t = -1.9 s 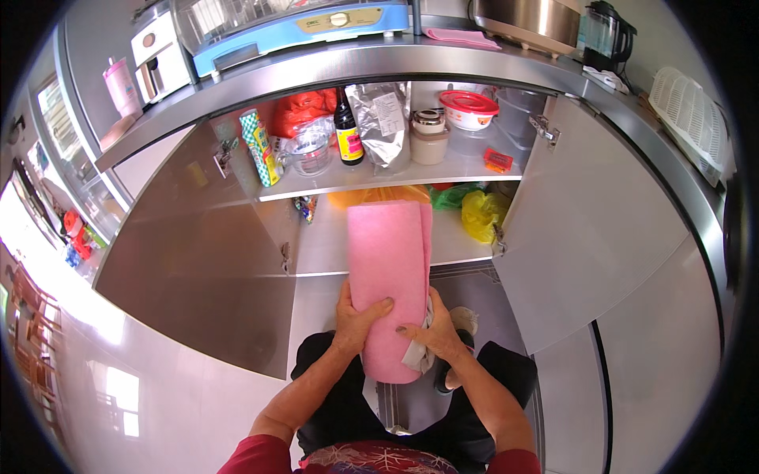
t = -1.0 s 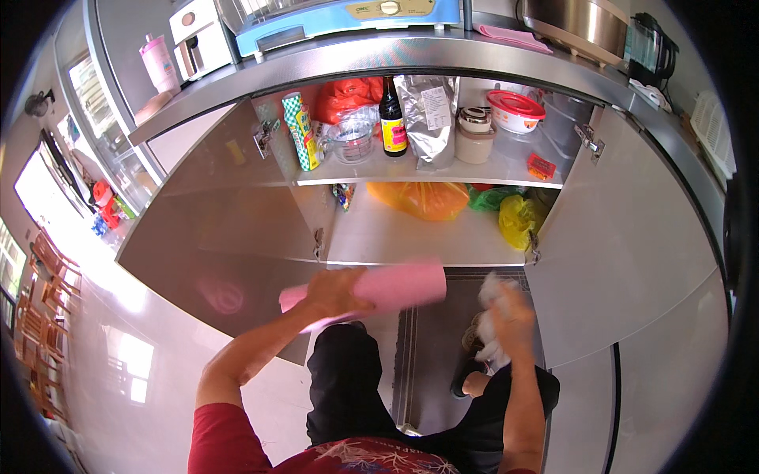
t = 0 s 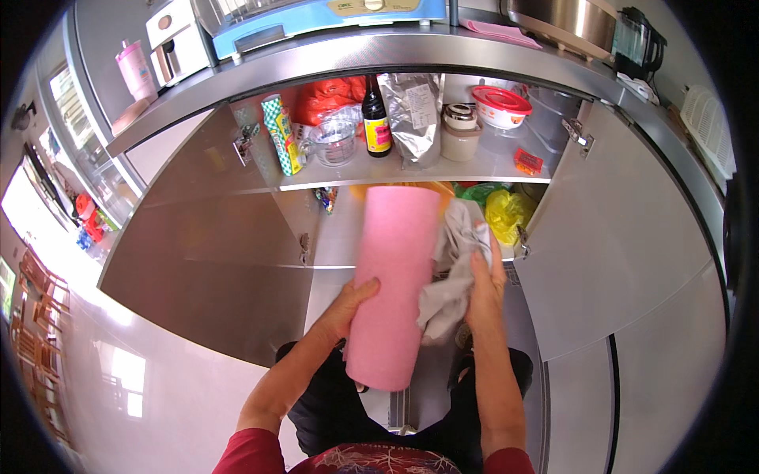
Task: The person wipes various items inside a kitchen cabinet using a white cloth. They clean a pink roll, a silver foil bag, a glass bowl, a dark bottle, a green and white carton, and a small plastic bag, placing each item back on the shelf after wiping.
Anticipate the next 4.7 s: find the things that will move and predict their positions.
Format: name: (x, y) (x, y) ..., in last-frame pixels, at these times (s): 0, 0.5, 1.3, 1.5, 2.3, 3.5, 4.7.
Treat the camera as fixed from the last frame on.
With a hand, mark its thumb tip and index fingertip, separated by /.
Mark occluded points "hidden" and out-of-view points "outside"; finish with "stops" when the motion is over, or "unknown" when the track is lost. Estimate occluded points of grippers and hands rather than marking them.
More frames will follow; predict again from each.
pink roll: (393, 284) (393, 292) (351, 253) (345, 235) (346, 232) (342, 218) (342, 218)
white cloth: (454, 270) (424, 337) (409, 314) (415, 319) (434, 301) (455, 294) (448, 251)
silver foil bag: (413, 117) (413, 117) (413, 117) (413, 117) (413, 117) (419, 115) (467, 241)
left hand: (378, 283)/(386, 273) (385, 275)/(374, 277) (357, 274)/(338, 262) (347, 260)/(325, 242) (344, 242)/(337, 227) (420, 131)/(404, 123) (426, 271)/(429, 254)
right hand: (476, 258)/(480, 232) (403, 322)/(417, 295) (404, 310)/(414, 290) (410, 320)/(421, 301) (431, 305)/(443, 288) (476, 279)/(465, 268) (438, 293)/(441, 268)

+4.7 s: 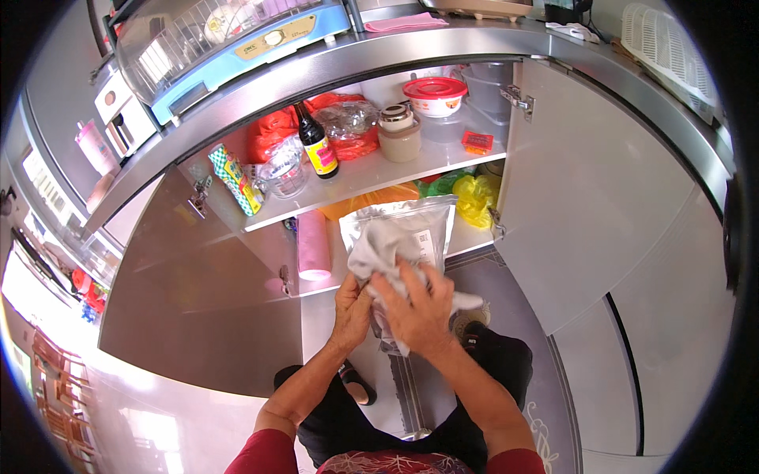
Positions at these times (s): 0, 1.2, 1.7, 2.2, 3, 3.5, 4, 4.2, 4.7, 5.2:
white cloth: (387, 257) (390, 272) (445, 293) (464, 331) (489, 301) (427, 252) (453, 228) (450, 235) (392, 246) (354, 314)
silver foil bag: (403, 243) (380, 258) (385, 284) (430, 302) (454, 267) (461, 252) (418, 248) (409, 247) (429, 251) (420, 249)
left hand: (375, 280)/(377, 263) (370, 291)/(370, 275) (370, 293)/(370, 277) (400, 307)/(409, 294) (408, 322)/(420, 306) (412, 325)/(403, 299) (386, 315)/(394, 302) (381, 309)/(391, 297) (350, 293)/(376, 280) (344, 298)/(372, 290)
right hand: (389, 300)/(380, 276) (393, 310)/(384, 283) (438, 270)/(453, 236) (471, 273)/(471, 260) (536, 247)/(532, 240) (415, 289)/(400, 270) (444, 271)/(444, 247) (445, 278)/(442, 249) (389, 293)/(378, 275) (361, 353)/(352, 342)

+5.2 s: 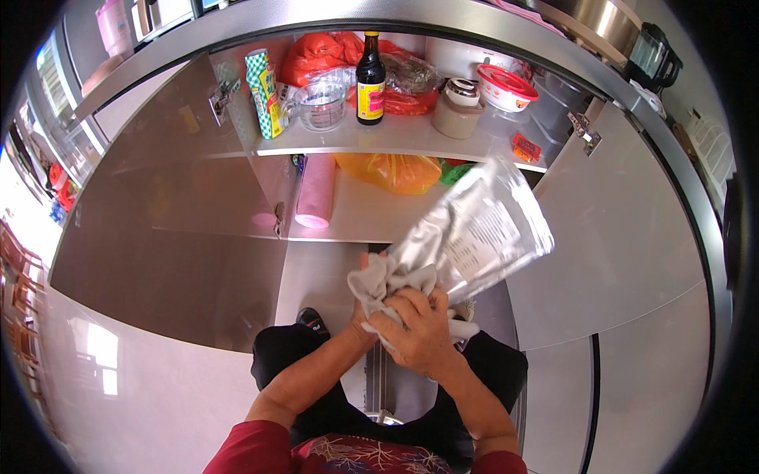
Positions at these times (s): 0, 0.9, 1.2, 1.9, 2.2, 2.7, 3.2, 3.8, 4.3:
white cloth: (385, 287) (400, 301) (449, 257) (441, 265) (433, 246) (452, 233) (433, 302) (423, 313) (424, 311)
silver foil bag: (471, 237) (403, 187) (422, 194) (388, 210) (333, 220) (340, 244) (343, 228) (383, 220) (375, 211)
left hand: (363, 262)/(401, 263) (341, 238)/(385, 231) (362, 239)/(397, 230) (390, 257)/(419, 258) (385, 262)/(415, 263) (400, 270)/(426, 269) (396, 260)/(423, 257) (392, 262)/(413, 268) (354, 248)/(383, 240)
right hand: (381, 332)/(377, 319) (410, 328)/(404, 311) (425, 290)/(433, 266) (409, 310)/(421, 275) (403, 295)/(412, 258) (419, 286)/(433, 245) (433, 289)/(450, 259) (443, 277)/(449, 259) (448, 270)/(455, 253)

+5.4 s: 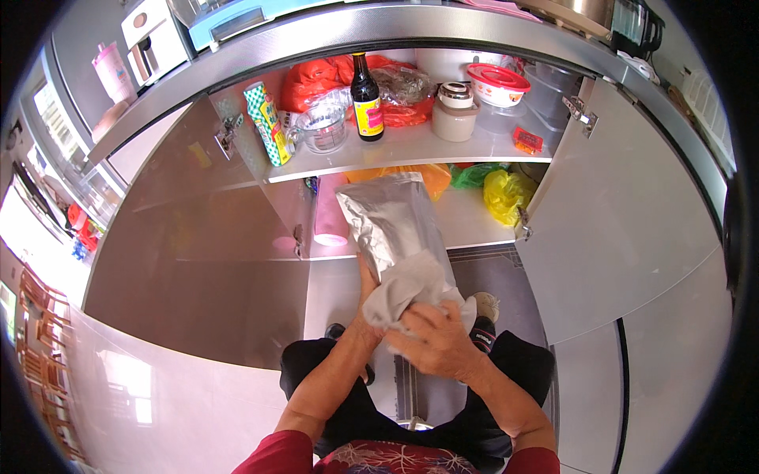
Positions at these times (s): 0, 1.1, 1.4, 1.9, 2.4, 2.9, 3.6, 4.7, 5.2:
white cloth: (409, 290) (454, 261) (416, 298) (460, 261) (475, 260) (482, 285) (482, 269) (524, 250) (494, 285)
silver foil bag: (395, 235) (365, 232) (353, 230) (375, 232) (362, 213) (374, 230) (413, 258) (452, 297) (452, 295)
left hand: (361, 253)/(417, 250) (388, 255)/(398, 246) (360, 246)/(375, 235) (381, 254)/(399, 244) (393, 276)/(396, 259) (382, 303)/(395, 274) (409, 337)/(425, 306) (436, 361)/(432, 325) (439, 356)/(441, 331)
right hand: (405, 342)/(396, 330) (439, 280)/(454, 254) (408, 338)/(415, 303) (442, 294)/(457, 262) (462, 301)/(473, 268) (476, 309)/(476, 290) (475, 298)/(478, 275) (511, 273)/(520, 265) (472, 316)/(473, 301)

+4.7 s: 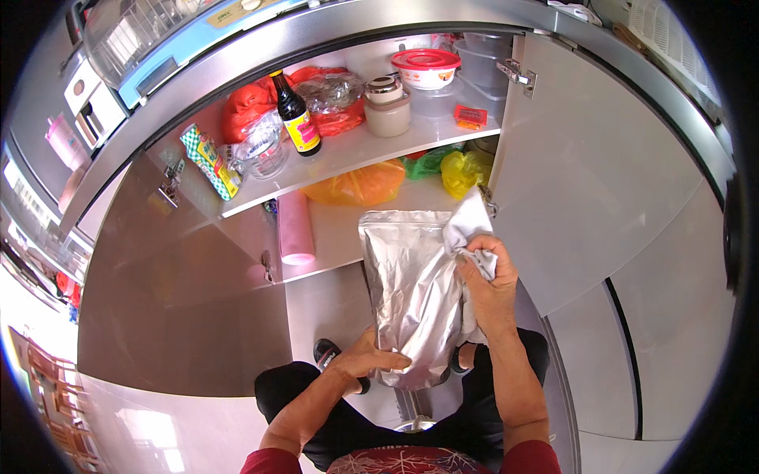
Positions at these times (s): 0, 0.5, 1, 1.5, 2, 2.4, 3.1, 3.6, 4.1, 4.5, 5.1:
white cloth: (471, 235) (440, 280) (421, 244) (378, 334) (463, 241) (366, 310) (388, 334) (385, 349) (389, 336) (386, 325) (382, 314)
silver foil bag: (413, 296) (409, 294) (424, 322) (396, 276) (389, 289) (321, 260) (317, 276) (325, 282) (314, 241) (321, 225) (323, 224)
left hand: (407, 364)/(401, 327) (409, 359)/(410, 331) (417, 379)/(416, 342) (389, 364)/(386, 324) (402, 339)/(397, 321) (355, 299)/(361, 290) (348, 299)/(354, 292) (366, 301)/(360, 301) (349, 264)/(335, 265) (340, 246)/(329, 243) (328, 234)/(319, 238)
right hand: (461, 262)/(469, 251) (425, 315)/(419, 301) (435, 267)/(432, 249) (382, 352)/(369, 331) (446, 271)/(458, 232) (368, 354)/(358, 330) (383, 323)/(390, 308) (380, 359)/(376, 341) (394, 355)/(391, 335) (394, 346)/(390, 326) (386, 333)/(384, 315)

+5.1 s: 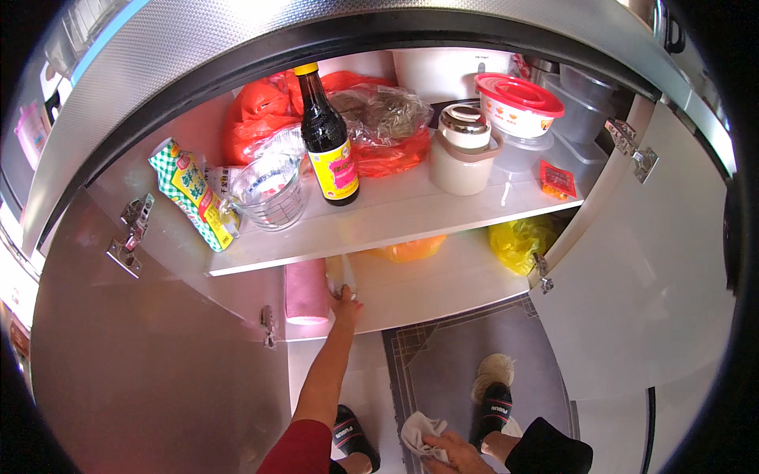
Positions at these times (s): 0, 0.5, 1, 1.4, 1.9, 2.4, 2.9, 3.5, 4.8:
white cloth: (423, 436) (419, 447) (433, 451) (425, 454) (427, 452) (437, 449) (479, 427) (490, 439) (485, 462)
glass measuring bowl with handle: (269, 194) (269, 194) (269, 194) (264, 196) (271, 195) (274, 241) (401, 400) (438, 418) outside
left hand: (346, 285)/(332, 286) (383, 311)/(366, 298) (297, 204)/(252, 186) (255, 225)/(241, 193) (260, 218)/(258, 219) (267, 256)/(264, 287) (349, 438)/(352, 461) (412, 467)/(395, 468) outside
right hand: (428, 460)/(426, 437) (423, 472)/(421, 448) outside/(432, 452) outside/(432, 457) outside/(430, 451) (440, 463)/(443, 436) (477, 462)/(495, 423) (493, 359)/(473, 360) (453, 467)/(441, 457)

